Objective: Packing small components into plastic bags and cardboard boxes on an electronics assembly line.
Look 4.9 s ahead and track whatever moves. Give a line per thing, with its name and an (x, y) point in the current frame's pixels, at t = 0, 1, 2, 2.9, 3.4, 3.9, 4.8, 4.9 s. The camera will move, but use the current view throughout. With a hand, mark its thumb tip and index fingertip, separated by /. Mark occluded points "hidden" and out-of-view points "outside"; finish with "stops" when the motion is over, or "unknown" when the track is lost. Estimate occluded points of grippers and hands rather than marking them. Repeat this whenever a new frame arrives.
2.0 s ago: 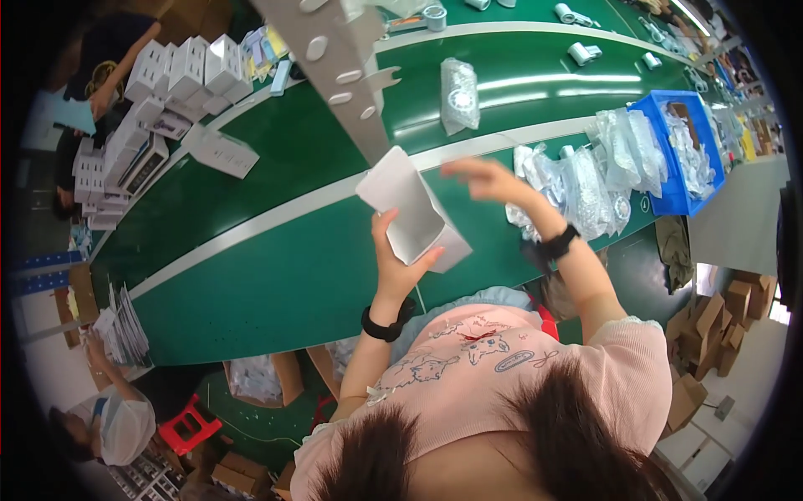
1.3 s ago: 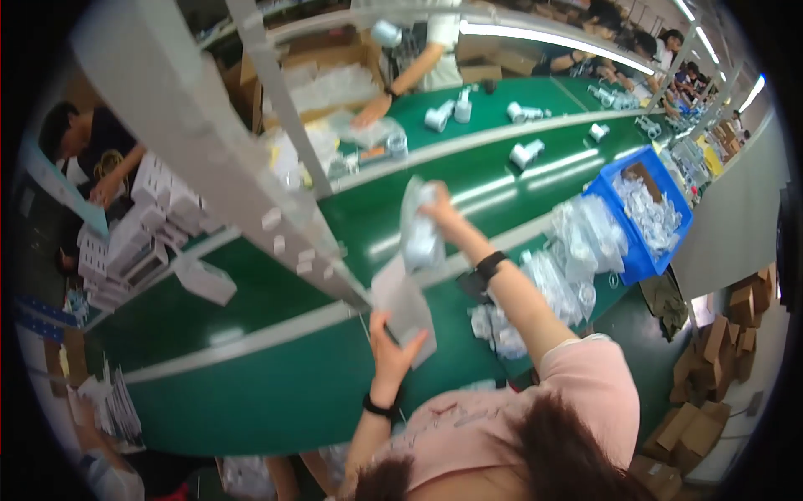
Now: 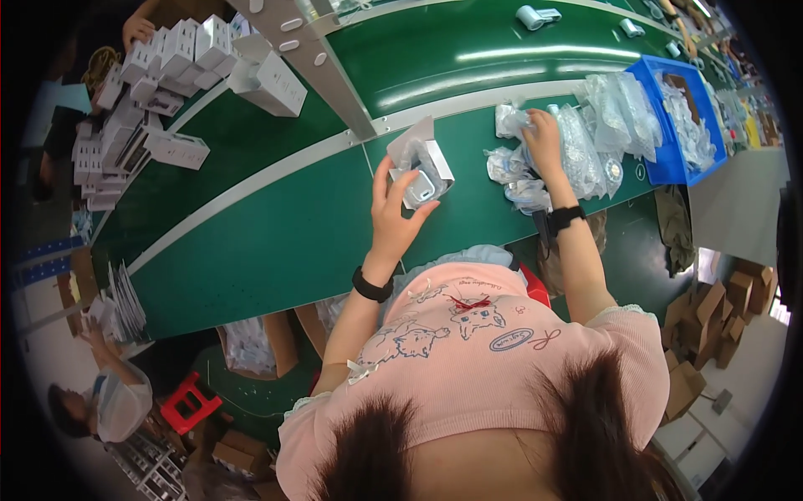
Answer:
white cardboard box: (420, 169) (431, 177) (423, 181) (423, 182) (423, 50) (381, 45) (328, 40) (328, 40)
white cardboard box: hidden (167, 299) (167, 299) (167, 299) (167, 299) (169, 317) (412, 190) (440, 156)
bubble-wrapped handheld fan: (417, 179) (429, 181) (421, 186) (430, 188) hidden hidden hidden hidden
small bagged accessory: (512, 121) (469, 158) (435, 172) (429, 167) (432, 37) (388, 40) (352, 32) (346, 31)
left hand: (436, 206)/(416, 174) (411, 182)/(410, 178) (417, 176)/(408, 168) (417, 169)/(412, 163) (232, 246)/(214, 241) (170, 285)/(162, 285) (358, 169)/(372, 151) (387, 151)/(394, 120)
right hand: (526, 126)/(528, 113) (468, 162)/(459, 148) (446, 197)/(445, 182) (443, 195)/(453, 137) (417, 65)/(448, 28) (414, 89)/(413, 66) (469, 222)/(409, 189) (472, 201)/(441, 150)

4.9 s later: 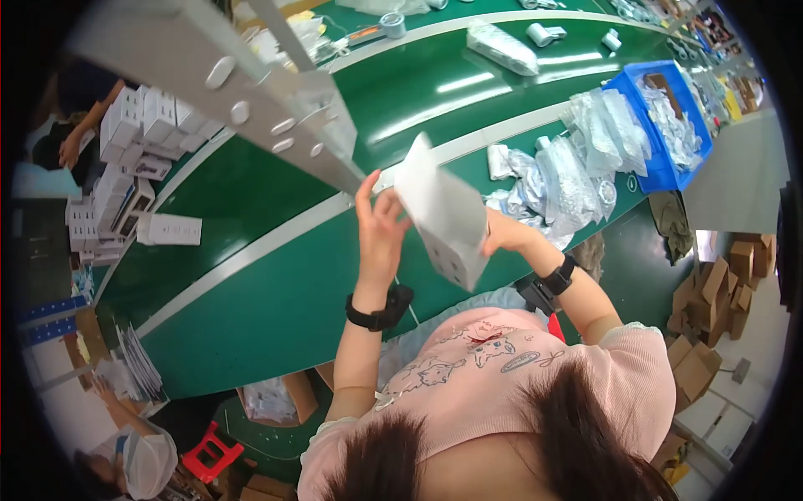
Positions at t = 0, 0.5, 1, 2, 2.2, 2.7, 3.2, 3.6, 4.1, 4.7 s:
white cardboard box: (445, 219) (438, 169) (448, 169) (464, 228) (477, 235) (480, 251) (463, 271) (453, 280) (428, 84) (408, 56)
bubble-wrapped handheld fan: (503, 49) (494, 38) (483, 68) (479, 231) (494, 241) (488, 260) hidden hidden hidden hidden
small bagged accessory: (333, 96) (299, 102) (299, 102) hidden hidden hidden hidden hidden hidden hidden
small bagged accessory: (499, 162) (499, 162) (499, 162) (494, 157) (493, 156) (500, 161) (454, 222) (457, 218) (483, 49) hidden
left hand: (398, 233)/(399, 193) (457, 220)/(421, 172) (462, 218)/(431, 182) (469, 253)/(435, 238) (462, 249)/(433, 228) (444, 246)/(441, 240) (441, 227)/(435, 220) (446, 232)/(439, 228) (372, 255)/(363, 242) (196, 336)/(172, 332)
right hand: (480, 261)/(443, 207) (491, 69)/(486, 51) (468, 73)/(453, 47) (490, 195)/(489, 174) (487, 156)/(494, 131) (510, 158)/(514, 148) (484, 254)/(478, 249) (473, 250)/(467, 210) (465, 80)/(495, 47) (480, 120)/(476, 103)

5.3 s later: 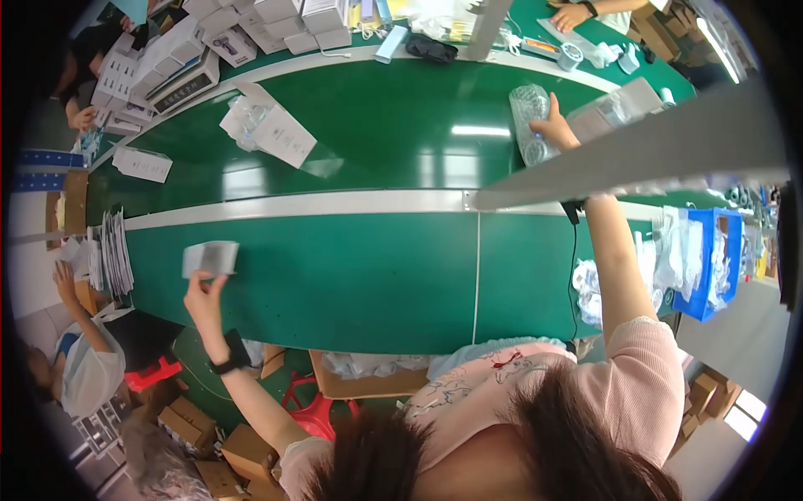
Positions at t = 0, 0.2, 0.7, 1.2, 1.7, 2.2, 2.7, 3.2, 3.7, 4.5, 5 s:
white cardboard box: (211, 259) (368, 313) (566, 334) (562, 309) (541, 318) (551, 306) (542, 295) (547, 275) (554, 273) (552, 274) (548, 268)
bubble-wrapped handheld fan: (532, 124) (550, 209) (561, 305) (568, 286) (592, 252) (593, 247) (584, 257) (558, 276) (554, 279) hidden hidden
small bagged accessory: hidden hidden hidden hidden hidden hidden hidden (643, 270) (609, 236) (570, 310) (566, 289)
left hand: (222, 280)/(208, 279) (344, 349)/(332, 330) (550, 317)/(546, 250) (544, 329)/(567, 298) (545, 305)/(525, 287) (550, 298)/(535, 282) (550, 301)/(533, 289) (545, 298)/(527, 283) (544, 303)/(536, 264) (537, 280)/(535, 271) (534, 266)/(526, 264)
right hand: (534, 123)/(551, 101) (557, 190)/(540, 151) (580, 313)/(557, 265) (590, 293)/(588, 247) (626, 267)/(637, 250) (623, 258)/(632, 243) (620, 259)/(623, 244) (568, 293)/(578, 277) (609, 232)/(609, 219) (576, 294)/(569, 295) (547, 310)/(549, 294)

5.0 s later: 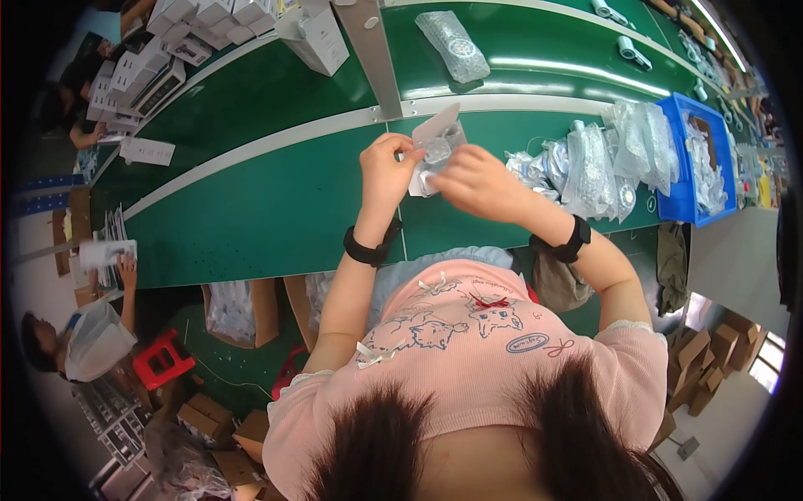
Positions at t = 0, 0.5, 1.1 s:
white cardboard box: (435, 150) (461, 151) (482, 2)
white cardboard box: hidden (145, 245) (162, 239)
small bagged accessory: (434, 153) (450, 151) outside
left hand: (420, 151)/(410, 149) (440, 148)/(434, 143) (164, 245)/(144, 249)
right hand: (450, 198)/(439, 175) (457, 188)/(476, 116) (480, 12)/outside

